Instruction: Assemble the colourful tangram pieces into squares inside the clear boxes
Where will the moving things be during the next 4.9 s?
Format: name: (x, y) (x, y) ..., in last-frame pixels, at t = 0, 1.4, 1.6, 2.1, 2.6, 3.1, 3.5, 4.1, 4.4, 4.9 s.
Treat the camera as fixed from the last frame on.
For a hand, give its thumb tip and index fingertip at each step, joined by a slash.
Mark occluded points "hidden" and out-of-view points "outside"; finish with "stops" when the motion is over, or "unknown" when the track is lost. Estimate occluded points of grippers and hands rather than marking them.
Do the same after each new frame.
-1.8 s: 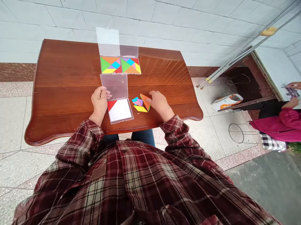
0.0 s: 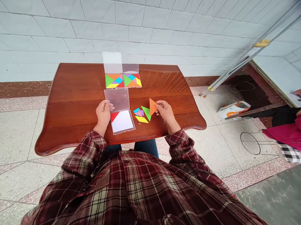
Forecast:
large orange triangle: (153, 106) (132, 117) (131, 117) (128, 116) (128, 119) (130, 120) stops
large green triangle: (147, 112) (147, 112) (147, 112) (147, 112) (147, 112) (148, 113) (148, 112) (148, 109) (122, 128) (122, 128)
right hand: (154, 104)/(156, 104) (132, 116)/(129, 113) (130, 117)/(127, 115) (123, 120)/(123, 117) (126, 119)/(126, 115) (149, 114)/(151, 109) (147, 115)/(151, 110) (152, 106)/(150, 105) (124, 121)/(122, 123) (124, 121)/(122, 124)

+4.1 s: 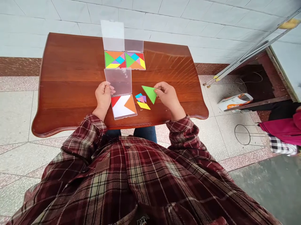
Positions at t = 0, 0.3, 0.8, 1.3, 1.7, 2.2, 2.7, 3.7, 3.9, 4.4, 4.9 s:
large green triangle: (151, 93) (123, 111) stops
right hand: (155, 92)/(152, 91) (124, 106)/(121, 109) (124, 106)/(122, 109) (124, 107)/(123, 112) (126, 105)/(122, 106) (126, 110)/(123, 111) (129, 103)/(124, 105) (137, 101)/(133, 103) (123, 108)/(119, 110) (126, 105)/(123, 107) (146, 99)/(143, 98)

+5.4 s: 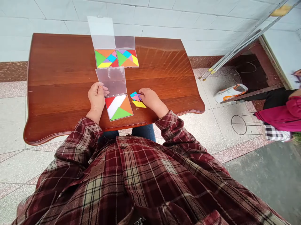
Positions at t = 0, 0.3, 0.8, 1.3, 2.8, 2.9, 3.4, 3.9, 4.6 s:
yellow parallelogram: (139, 104) (139, 104) (138, 104) (138, 106) (119, 99) stops
right hand: (142, 96)/(138, 95) (143, 95)/(139, 94) (141, 106)/(141, 104) (140, 110)/(142, 108) (126, 98)/(124, 97) (126, 98)/(123, 97) (123, 102)/(122, 99) (124, 100)/(123, 100) (124, 94)/(122, 97)

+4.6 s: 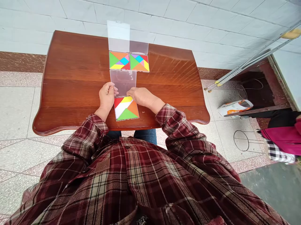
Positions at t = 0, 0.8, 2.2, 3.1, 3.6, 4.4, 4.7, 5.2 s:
small blue square: (141, 97) (141, 97) (141, 97) (141, 98) (127, 101) (121, 107) stops
right hand: (132, 95)/(129, 98) (129, 101)/(128, 99) (148, 98)/(147, 98) (144, 101)/(139, 96) (129, 105)/(126, 98) (119, 110)/(123, 105) (130, 106)/(129, 104) (136, 103)/(133, 104)

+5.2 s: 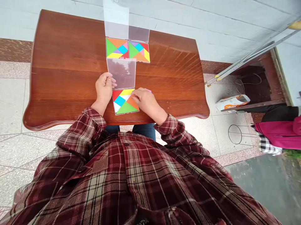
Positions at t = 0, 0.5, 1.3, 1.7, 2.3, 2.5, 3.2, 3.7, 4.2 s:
small pink triangle: (146, 92) (146, 92) (145, 91) (145, 90) (136, 90) (127, 96) stops
right hand: (135, 97)/(132, 98) (149, 94)/(147, 91) (141, 95)/(143, 91) (141, 93)/(142, 88) (136, 90)/(135, 92) (128, 95)/(128, 97) (125, 98)/(125, 98) (130, 97)/(128, 99) (149, 93)/(149, 89)

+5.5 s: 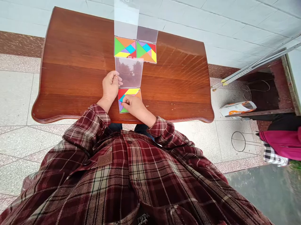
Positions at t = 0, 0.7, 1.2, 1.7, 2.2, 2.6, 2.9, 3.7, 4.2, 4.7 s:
clear plastic hinged box: (129, 87) (129, 87) (125, 85) (123, 85) (123, 86) (124, 83) (125, 83) (125, 84) (100, 70) (92, 45)
large orange triangle: (138, 96) (138, 96) (138, 96) (138, 96) (137, 99) (137, 98) (136, 98) (135, 96) (114, 82) (103, 55)
large green triangle: (125, 111) (125, 111) (125, 111) (125, 111) (130, 106) (130, 105) (129, 104) (127, 102) (106, 90) (96, 62)
yellow parallelogram: (132, 91) (132, 91) (132, 91) (132, 91) (131, 90) (131, 89) (131, 89) (131, 86) (106, 73) (97, 45)
small blue square: (122, 99) (122, 99) (122, 99) (122, 99) (122, 99) (122, 97) (122, 96) (121, 95) (98, 83) (89, 55)
small pink triangle: (130, 95) (130, 95) (130, 95) (130, 95) (128, 95) (128, 93) (128, 93) (128, 92) (104, 79) (95, 52)
small purple triangle: (121, 105) (121, 105) (121, 105) (121, 105) (119, 106) (119, 104) (118, 103) (117, 100) (95, 89) (85, 60)
red triangle: (121, 92) (121, 92) (121, 92) (121, 92) (119, 92) (120, 91) (119, 90) (118, 87) (94, 74) (85, 45)
left hand: (118, 74)/(119, 76) (118, 74)/(118, 76) (113, 73)/(114, 71) (100, 87)/(99, 83) (125, 112)/(116, 94) (124, 109)/(116, 91) (125, 108)/(117, 90) (114, 82)/(114, 83) (88, 68)/(87, 68) (79, 40)/(80, 39)
right hand: (123, 105)/(124, 106) (129, 101)/(129, 104) (144, 106)/(141, 108) (143, 106)/(140, 107) (139, 108)/(140, 99) (139, 109)/(137, 102) (140, 107)/(137, 101) (139, 109)/(135, 106) (138, 111)/(138, 104) (139, 113)/(136, 109)

